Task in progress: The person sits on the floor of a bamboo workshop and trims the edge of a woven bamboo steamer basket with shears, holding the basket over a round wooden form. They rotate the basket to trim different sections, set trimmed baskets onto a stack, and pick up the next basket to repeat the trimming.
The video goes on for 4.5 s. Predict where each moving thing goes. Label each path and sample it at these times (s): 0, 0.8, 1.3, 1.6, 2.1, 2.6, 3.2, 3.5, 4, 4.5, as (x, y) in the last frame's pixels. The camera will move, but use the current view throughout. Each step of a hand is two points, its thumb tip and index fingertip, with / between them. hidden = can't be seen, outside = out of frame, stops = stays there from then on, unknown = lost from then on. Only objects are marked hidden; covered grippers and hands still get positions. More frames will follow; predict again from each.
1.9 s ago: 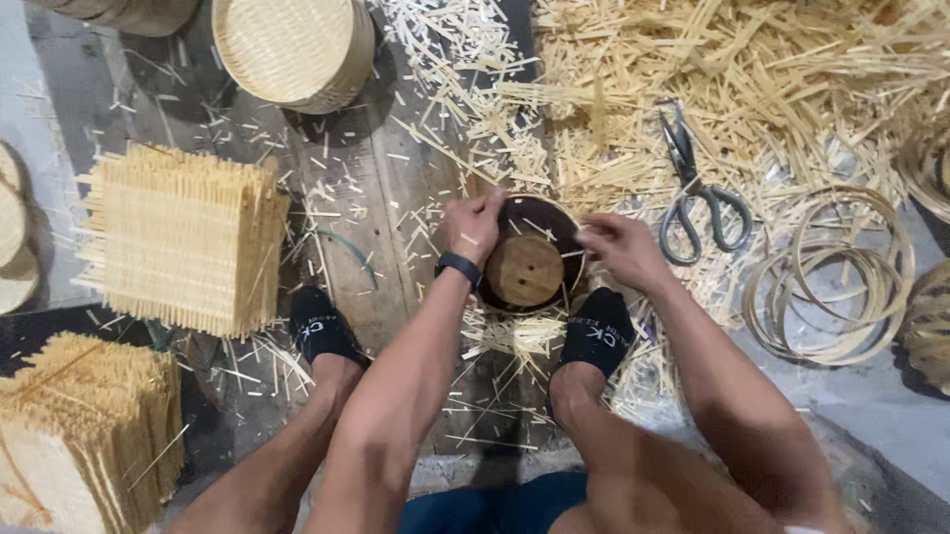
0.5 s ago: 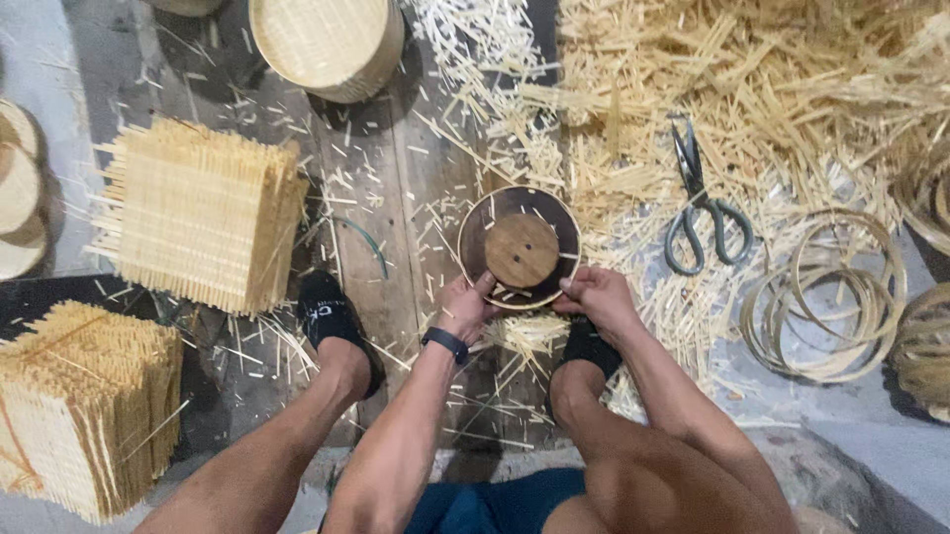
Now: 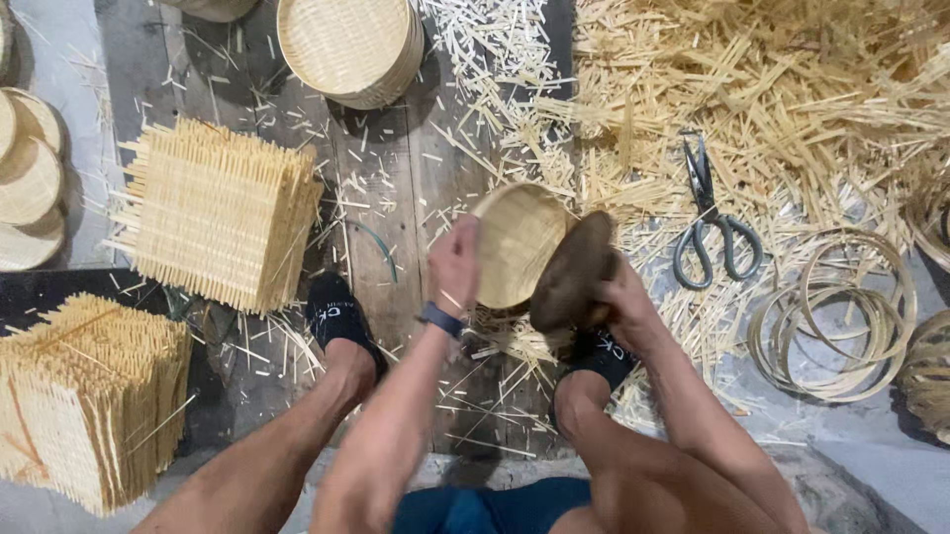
dark round wooden form: (573, 271) (596, 319) (603, 316) (603, 315) (534, 238) (517, 235) hidden hidden hidden hidden
round woven bamboo basket: (520, 245) (396, 50) outside (329, 2) (333, 30) stops
woven bamboo mat / basket body: hidden hidden hidden (205, 204) (205, 204) (138, 157) (510, 238) (496, 253) (503, 249) (503, 249)
thin bamboo hoop: hidden hidden hidden hidden hidden hidden hidden hidden (851, 338) (668, 241)
left hand: (473, 221)/(477, 222) (414, 134)/(434, 114) (364, 87)/(382, 61) (372, 89)/(382, 75) (339, 194)/(269, 143) (200, 208)/(178, 186) (459, 242)/(433, 229) (445, 257)/(429, 240) (382, 222)/(357, 204) (581, 306)/(611, 299)
right hand: (590, 282)/(589, 252) (633, 322)/(603, 310) (640, 320)/(613, 308) (638, 315)/(613, 304) (560, 258)/(547, 249) (561, 279)/(548, 286) (557, 252)/(565, 241) (564, 257)/(585, 245) (848, 335)/(856, 330) (734, 232)/(740, 206)

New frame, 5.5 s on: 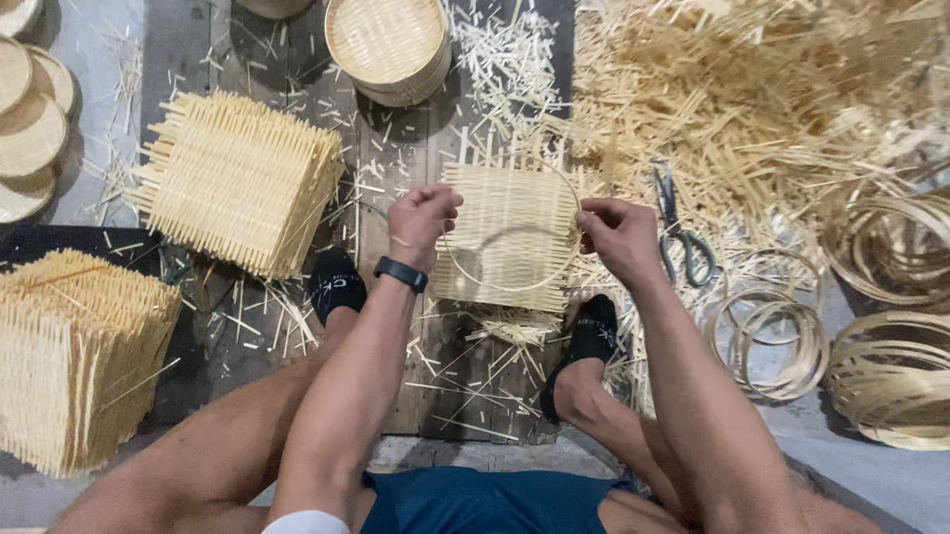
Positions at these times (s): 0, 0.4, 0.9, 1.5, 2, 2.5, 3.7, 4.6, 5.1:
dark round wooden form: hidden hidden hidden hidden hidden hidden (515, 251) (532, 268) (532, 267)
metal shears with dark handles: (672, 227) (672, 227) (672, 227) (672, 227) (672, 227) (672, 227) (651, 296) (602, 295) (608, 259)
woven bamboo mat / basket body: (508, 234) (508, 234) (508, 234) (519, 226) (517, 228) (505, 246) (527, 241) (543, 260) (542, 258)
thin bamboo hoop: (512, 223) (503, 246) (503, 244) (510, 250) (511, 254) (504, 258) hidden hidden hidden
left hand: (454, 195)/(451, 191) (450, 236)/(444, 226) (451, 231)/(445, 224) (497, 206)/(491, 191) (507, 202)/(511, 200) (505, 201)/(499, 201) (534, 275)/(516, 214) (556, 293)/(525, 234) (541, 301)/(540, 232)
right hand: (579, 212)/(578, 211) (555, 243)/(560, 233) (555, 242)/(562, 234) (495, 287)/(503, 238) (475, 298)/(482, 255) (530, 195)/(526, 213) (628, 323)/(648, 321) (589, 311)/(614, 312) (608, 279)/(646, 274)

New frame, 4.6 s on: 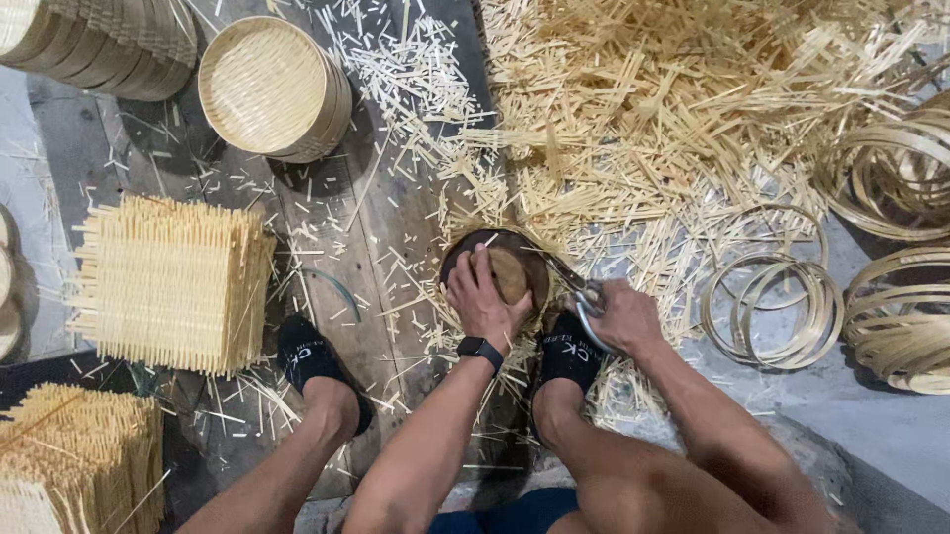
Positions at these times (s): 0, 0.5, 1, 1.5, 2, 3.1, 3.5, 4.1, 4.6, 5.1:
dark round wooden form: (497, 277) (496, 277) (493, 278) (491, 280) (486, 275) (474, 277) (475, 280) (475, 281) (477, 284) (484, 293)
metal shears with dark handles: (579, 288) (579, 247) (560, 254) (575, 250) (558, 246) (557, 245) (564, 248) (542, 248) (655, 290) (606, 203)
woven bamboo mat / basket body: (496, 277) (495, 278) (492, 279) (488, 280) (484, 276) (473, 277) (474, 280) (475, 281) (477, 284) (484, 293)
heap of bamboo trimmings: (683, 96) (683, 96) (683, 96) (683, 96) (683, 96) (683, 96) (683, 96) (683, 96) (683, 96) (703, 74)
left hand: (529, 296)/(480, 245) (516, 309)/(494, 240) (505, 320)/(509, 244) (503, 320)/(500, 244) (520, 295)/(467, 248) (510, 307)/(465, 244) (490, 328)/(492, 258) (499, 320)/(495, 250) (488, 329)/(499, 260) (490, 230)/(419, 175)
right hand: (570, 306)/(599, 298) (585, 266)/(625, 250) (584, 266)/(599, 239) (586, 265)/(613, 251) (571, 265)/(598, 237) (567, 269)/(593, 237) (572, 265)/(587, 246) (565, 256)/(592, 248) (639, 307)/(651, 305) (594, 213)/(604, 210)

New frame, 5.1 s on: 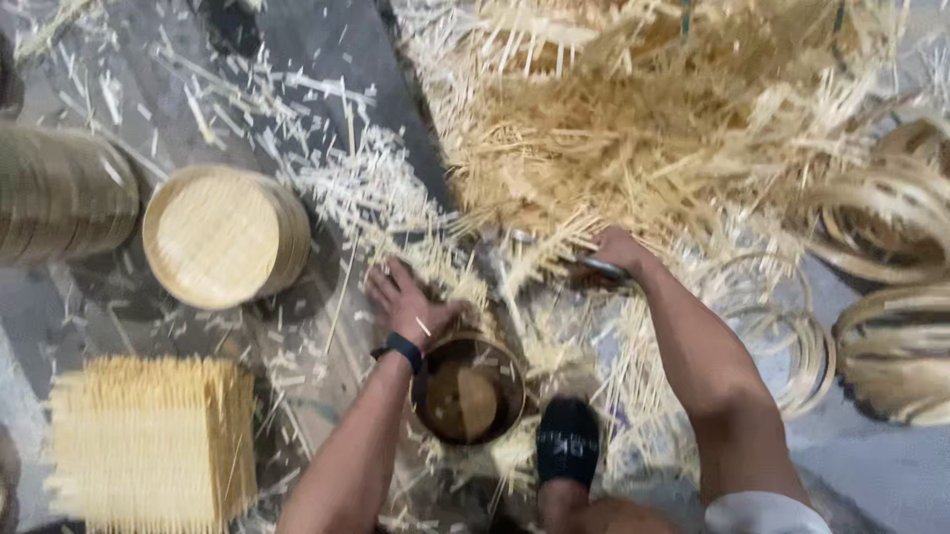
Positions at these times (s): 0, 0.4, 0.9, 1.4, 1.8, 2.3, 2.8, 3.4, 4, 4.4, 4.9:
dark round wooden form: (469, 389) (469, 389) (469, 389) (470, 378) (476, 378) (467, 381) (477, 366) (466, 354) (533, 370) (531, 399) (541, 382)
metal shears with dark handles: (579, 260) (654, 110) (669, 152) (605, 271) stops
woven bamboo mat / basket body: (469, 389) (469, 389) (469, 389) (470, 380) (475, 380) (467, 385) (477, 370) (463, 362) (422, 366) (409, 350) (180, 210)
heap of bamboo trimmings: (653, 126) (712, 6) (746, 50) stops
left hand: (468, 305)/(386, 259) (491, 314)/(381, 273) (495, 315)/(389, 271) (436, 314)/(424, 314) (459, 310)/(449, 308) (403, 339)/(402, 336) (436, 373)/(430, 371) (459, 388)/(461, 397) (366, 348)/(374, 344) (471, 368)/(467, 344) (251, 259)/(251, 236)
right hand: (569, 270)/(578, 261) (643, 130)/(651, 133) (646, 161)/(648, 164) (558, 325)/(564, 309) (515, 334)/(522, 332) (540, 332)/(545, 323) (532, 338)/(537, 340) (521, 360)/(527, 355) (580, 359)/(543, 329) (568, 390)/(541, 362) (572, 366)/(552, 347)

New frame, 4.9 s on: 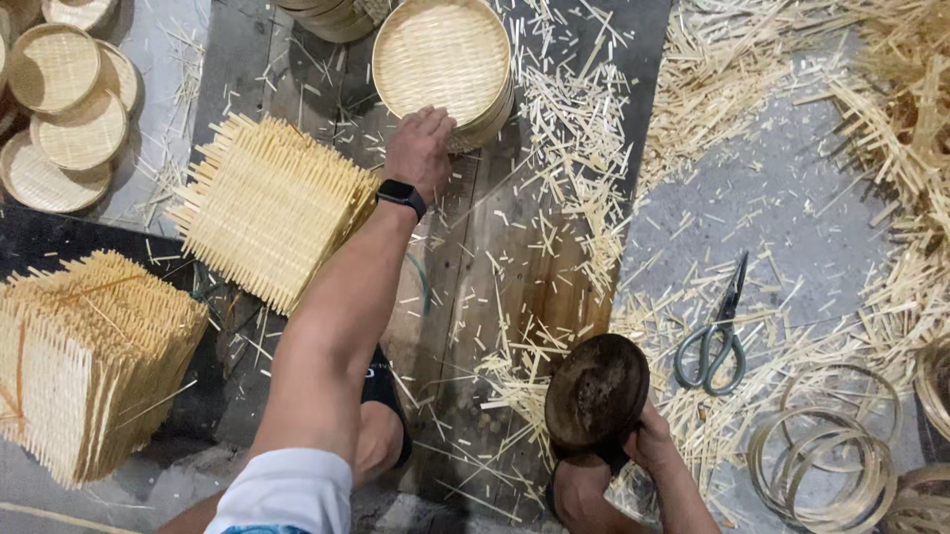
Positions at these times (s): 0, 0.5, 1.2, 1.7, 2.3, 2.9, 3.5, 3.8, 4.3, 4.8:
dark round wooden form: (597, 393) (597, 393) (577, 328) (535, 293) (535, 293) hidden hidden hidden hidden hidden
square woven bamboo mat: (272, 211) (272, 211) (245, 195) (332, 202) (222, 167) (546, 309) (535, 316) stops
thin bamboo hoop: hidden hidden hidden hidden hidden hidden hidden hidden (862, 493) (597, 400)
left hand: (438, 138)/(453, 120) (439, 142)/(455, 120) (276, 216)/(267, 205) (350, 290)/(341, 241) (217, 205)/(217, 213) (516, 386)/(540, 363) (474, 302)/(466, 285) (416, 304)/(397, 278) (496, 306)/(491, 287) (545, 294)/(550, 317)
right hand: (633, 396)/(616, 371) (637, 390)/(606, 376) (628, 348)/(606, 347) (602, 355)/(588, 348) (607, 357)/(592, 351) (592, 318)/(593, 316) (575, 333)/(593, 323) (764, 425)/(795, 431) (805, 474)/(797, 478) (737, 391)/(706, 364)

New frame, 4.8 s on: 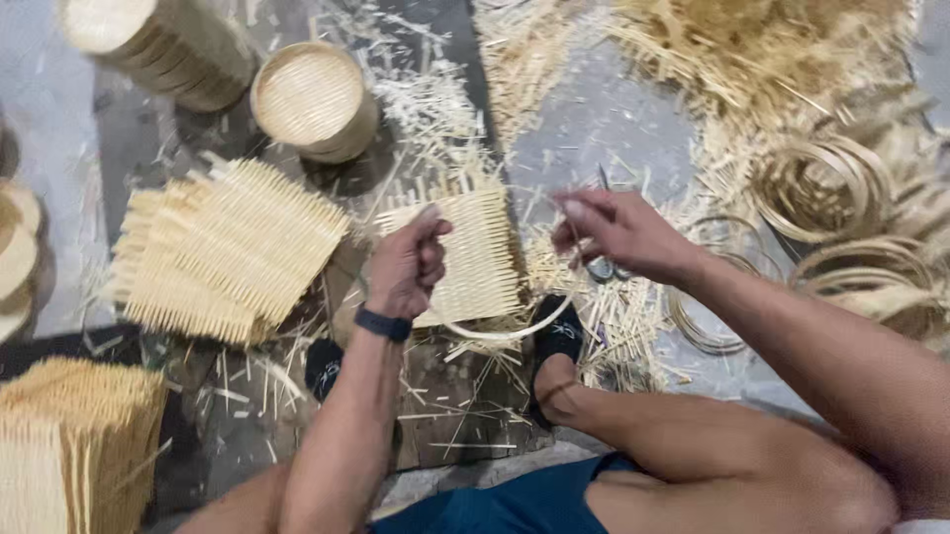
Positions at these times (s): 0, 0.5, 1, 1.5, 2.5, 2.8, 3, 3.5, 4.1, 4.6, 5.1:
thin bamboo hoop: (497, 274) (481, 278) (452, 261) (454, 264) (459, 263) (459, 264) (457, 263) (458, 259) (459, 264) (465, 265) (468, 279)
left hand: (430, 212)/(443, 231) (416, 206)/(422, 235) (385, 221)/(392, 227) (403, 270)/(396, 266) (412, 258)/(403, 253) (412, 259)/(407, 256) (410, 261)/(394, 258) (409, 258)/(403, 256) (441, 222)/(438, 207) (450, 222)/(451, 214) (451, 224)/(447, 240)
right hand: (573, 211)/(559, 214) (529, 189)/(533, 219) (513, 226)/(513, 220) (499, 242)/(501, 229) (502, 242)/(512, 240) (503, 244)/(508, 248) (504, 243)/(519, 232) (502, 242)/(507, 235) (437, 322)/(433, 255) (446, 320)/(444, 274) (467, 226)/(472, 235)

